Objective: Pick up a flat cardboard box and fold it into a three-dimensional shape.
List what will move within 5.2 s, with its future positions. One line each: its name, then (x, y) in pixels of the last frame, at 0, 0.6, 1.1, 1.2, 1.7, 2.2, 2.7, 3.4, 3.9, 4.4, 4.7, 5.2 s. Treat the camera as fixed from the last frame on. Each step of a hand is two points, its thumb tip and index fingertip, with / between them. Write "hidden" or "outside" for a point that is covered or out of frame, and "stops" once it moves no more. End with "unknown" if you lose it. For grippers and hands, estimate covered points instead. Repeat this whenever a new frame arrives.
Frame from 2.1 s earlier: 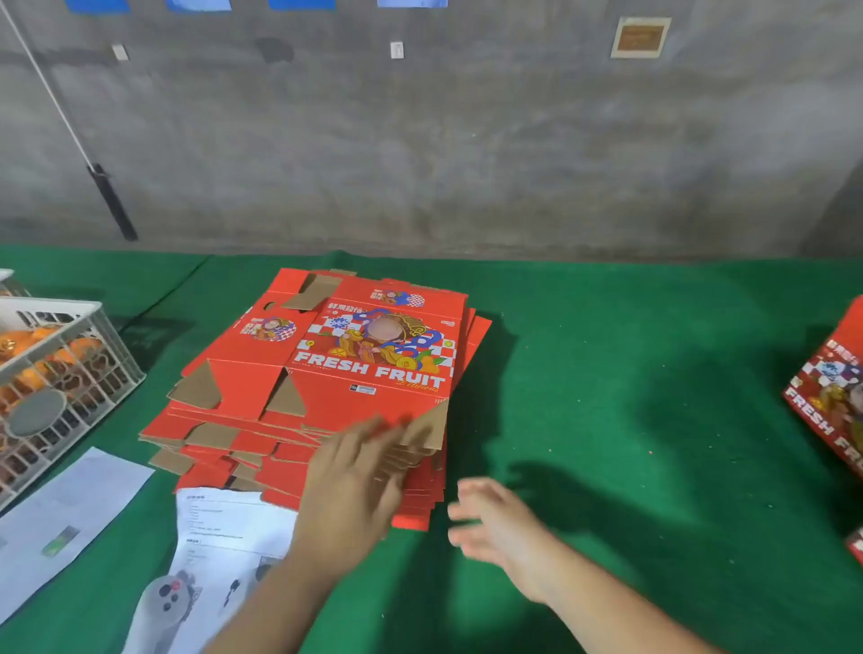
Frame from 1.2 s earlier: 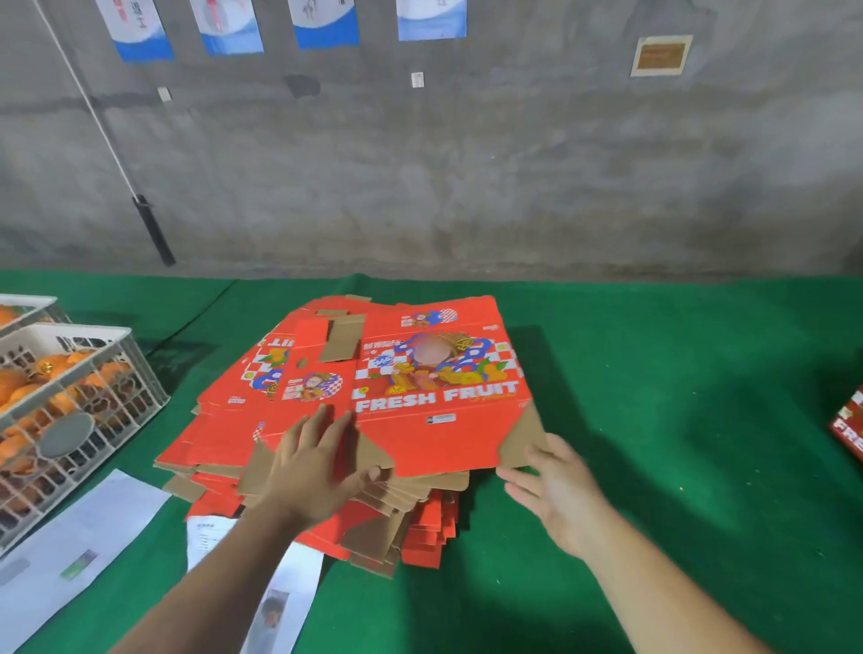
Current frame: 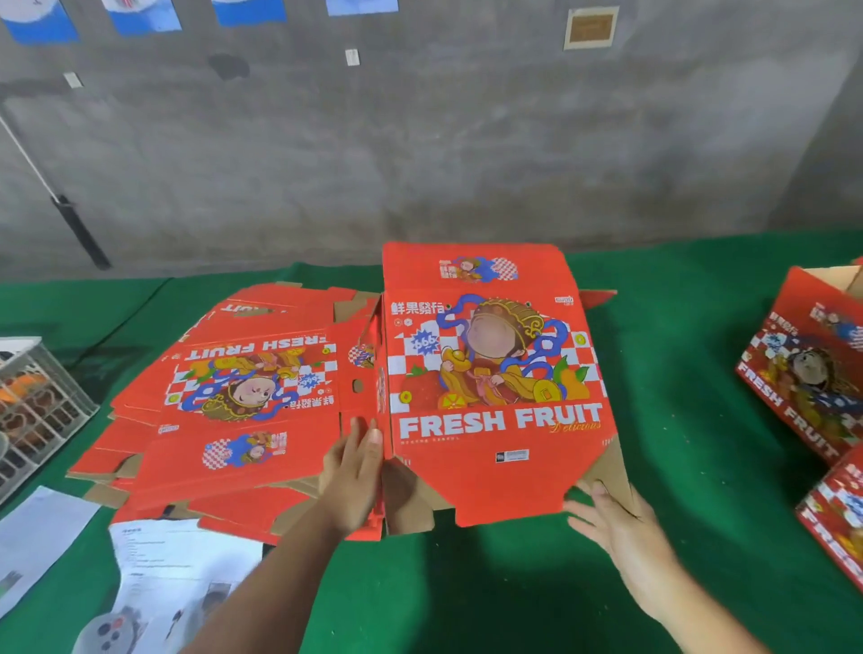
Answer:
red Fresh Fruit cardboard box: (485, 384) (518, 406) (532, 428) (529, 445) (508, 435) (508, 450) (502, 452) (531, 478) (528, 485) (524, 464) (549, 433) (536, 474)
left hand: (372, 429)/(367, 416) (430, 402)/(411, 377) (370, 431)/(343, 396) (383, 422)/(374, 378) (416, 459)/(443, 444) (421, 429)/(393, 396) (408, 469)/(410, 421) (434, 455)/(422, 390) (421, 476)/(437, 409) (414, 414)/(385, 368) (494, 403)/(417, 316) (454, 456)/(438, 392)
right hand: (592, 483)/(584, 465) (664, 451)/(657, 437) (664, 447)/(654, 429) (661, 434)/(645, 421) (621, 393)/(609, 410) (598, 418)/(594, 389) (557, 471)/(558, 410) (565, 378)/(583, 333) (600, 388)/(618, 373) (589, 444)/(608, 386) (660, 356)/(652, 363) (593, 457)/(621, 414)

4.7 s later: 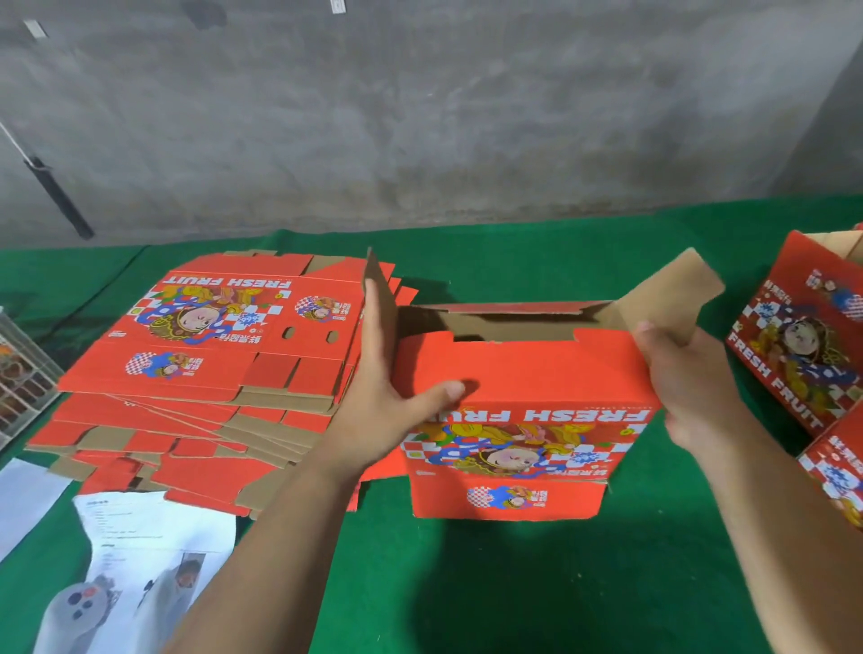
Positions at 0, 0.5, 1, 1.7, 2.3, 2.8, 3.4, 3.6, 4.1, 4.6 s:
red Fresh Fruit cardboard box: (519, 405) (507, 445) (502, 425) (497, 431) (513, 431) (510, 416) (502, 432) (497, 436) (495, 431) (505, 408)
left hand: (458, 374)/(376, 280) (424, 428)/(406, 362) (419, 386)/(387, 326) (399, 405)/(380, 351) (452, 435)/(458, 390) (461, 397)/(440, 343) (457, 395)/(428, 366) (429, 372)/(430, 385) (451, 412)/(426, 366) (434, 426)/(432, 390)
right hand: (641, 324)/(632, 332) (568, 429)/(599, 385) (527, 461)/(528, 367) (520, 481)/(513, 393) (533, 415)/(526, 370) (600, 421)/(605, 390) (540, 394)/(573, 372) (552, 366)/(569, 376) (532, 414)/(582, 369) (600, 395)/(619, 394)

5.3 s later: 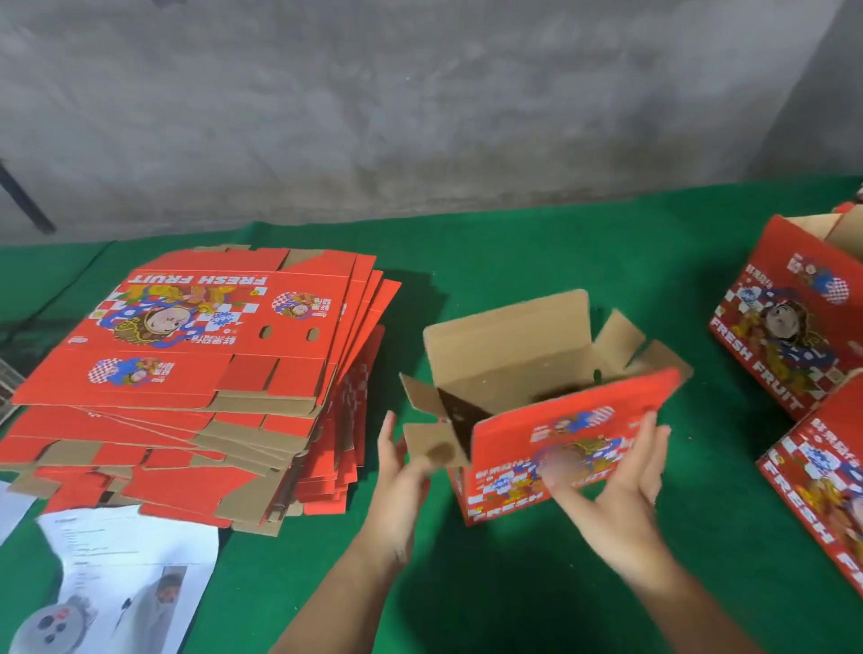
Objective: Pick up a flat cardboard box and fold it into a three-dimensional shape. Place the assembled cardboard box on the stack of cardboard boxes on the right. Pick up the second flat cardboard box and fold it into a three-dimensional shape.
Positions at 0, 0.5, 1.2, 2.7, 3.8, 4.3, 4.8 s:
red Fresh Fruit cardboard box: (539, 418) (565, 408) (638, 390) (632, 486) stops
red Fresh Fruit cardboard box: (189, 330) (189, 330) (189, 330) (225, 372) (453, 397) (430, 377) (407, 379)
left hand: (441, 464)/(408, 413) (499, 489)/(515, 481) (528, 476)/(542, 452) (294, 448)/(302, 420) (395, 458)/(337, 392) (497, 489)/(444, 386) (364, 461)/(383, 420)
right hand: (546, 477)/(648, 412) (503, 491)/(577, 405) (548, 489)/(593, 399) (393, 408)/(393, 403) unknown

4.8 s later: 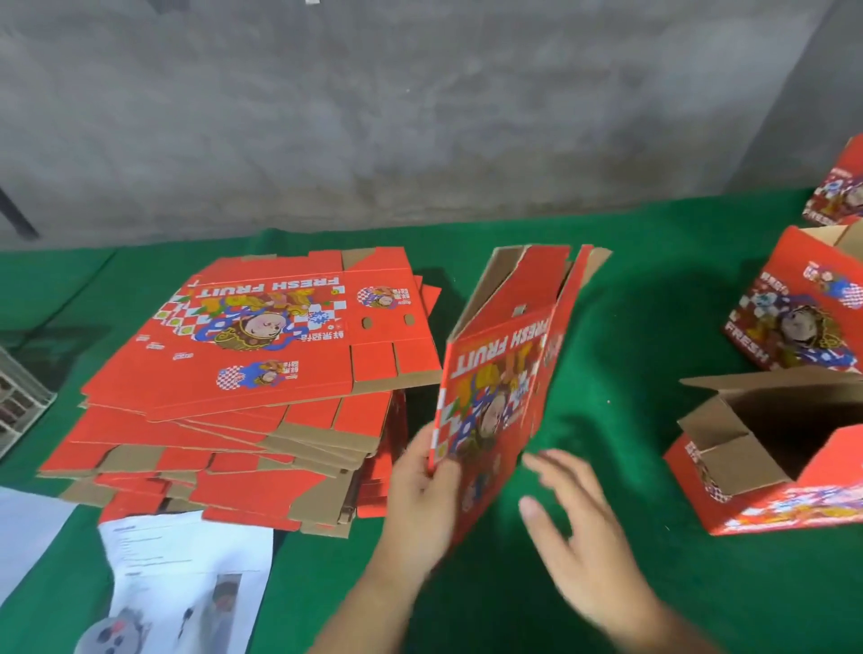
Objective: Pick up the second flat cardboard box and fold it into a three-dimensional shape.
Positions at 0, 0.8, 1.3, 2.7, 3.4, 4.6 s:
red Fresh Fruit cardboard box: (502, 378) (531, 461) (539, 442) (560, 383) (555, 375) (543, 438)
left hand: (454, 458)/(471, 419) (470, 474)/(417, 402) (473, 462)/(426, 419) (547, 466)/(504, 409) (494, 391)/(520, 385) (449, 454)/(461, 438)
right hand: (524, 500)/(520, 457) (656, 356)/(604, 372) (608, 423)/(659, 340) (666, 338)/(690, 349) (575, 397)/(559, 398) (605, 421)/(605, 423)

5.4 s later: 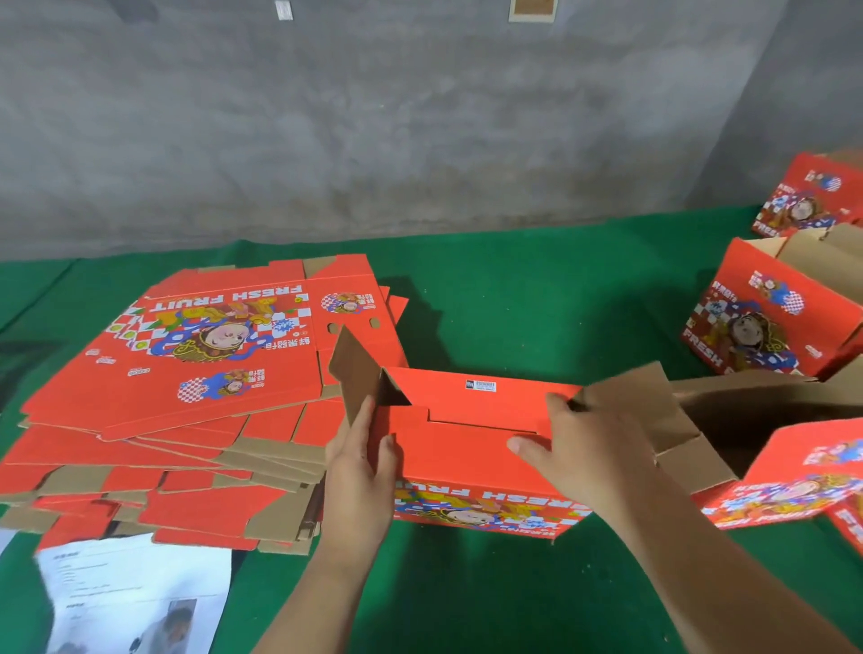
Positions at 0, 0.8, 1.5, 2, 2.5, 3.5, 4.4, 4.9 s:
red Fresh Fruit cardboard box: (485, 452) (495, 435) (497, 436) (486, 435) (503, 426) (521, 448) (585, 405) (559, 403)
left hand: (384, 438)/(367, 397) (395, 428)/(378, 389) (407, 428)/(361, 384) (386, 435)/(380, 388) (441, 409)/(418, 355) (405, 376)/(418, 401) (527, 532)/(555, 475) (513, 477)/(508, 458)
right hand: (512, 430)/(547, 394) (553, 390)/(544, 364) (546, 386)/(588, 323) (525, 406)/(540, 401) (592, 409)/(648, 363) (594, 365)/(609, 351) (524, 498)/(571, 430) (517, 498)/(537, 465)

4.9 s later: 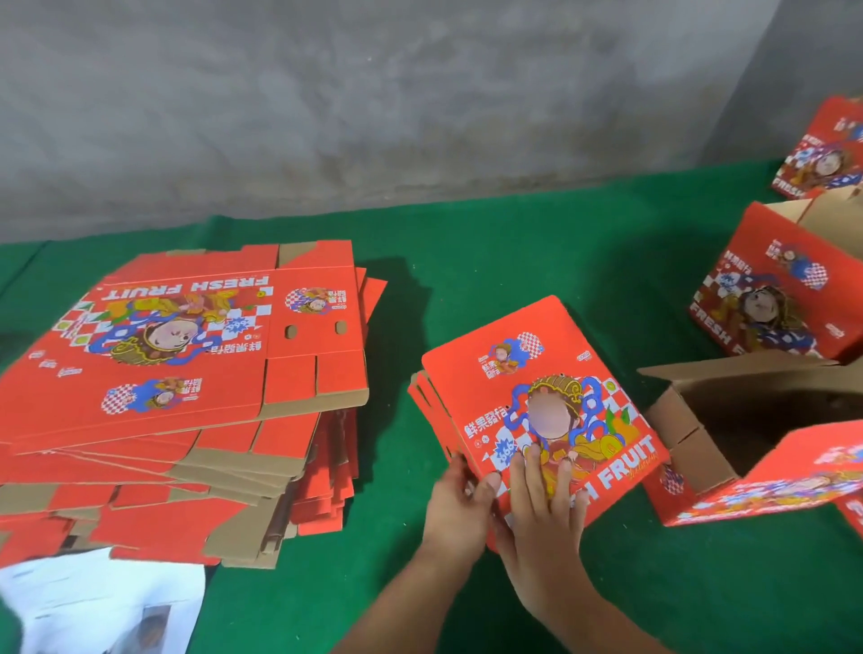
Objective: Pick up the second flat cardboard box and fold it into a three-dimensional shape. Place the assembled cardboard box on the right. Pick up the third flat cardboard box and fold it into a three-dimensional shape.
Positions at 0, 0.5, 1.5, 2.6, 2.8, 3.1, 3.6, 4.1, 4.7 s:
red Fresh Fruit cardboard box: (537, 418) (544, 297) (614, 341) (620, 325) stops
red Fresh Fruit cardboard box: (182, 348) (182, 348) (182, 348) (297, 380) (397, 372) (438, 439) (471, 462) (455, 472) (463, 465)
left hand: (494, 482)/(490, 460) (539, 403)/(499, 347) (591, 430)/(577, 383) (418, 488)/(412, 441) (243, 435)/(190, 421) (303, 465)/(308, 468) (407, 549)/(352, 475) (343, 501)/(348, 469) (348, 443)/(337, 426)
right hand: (498, 505)/(522, 466) (536, 403)/(548, 347) (599, 425)/(652, 385) (438, 396)/(434, 381) (537, 416)/(532, 383) (565, 444)/(559, 429) (607, 416)/(556, 408) (561, 484)/(538, 469) (551, 445)/(624, 378)

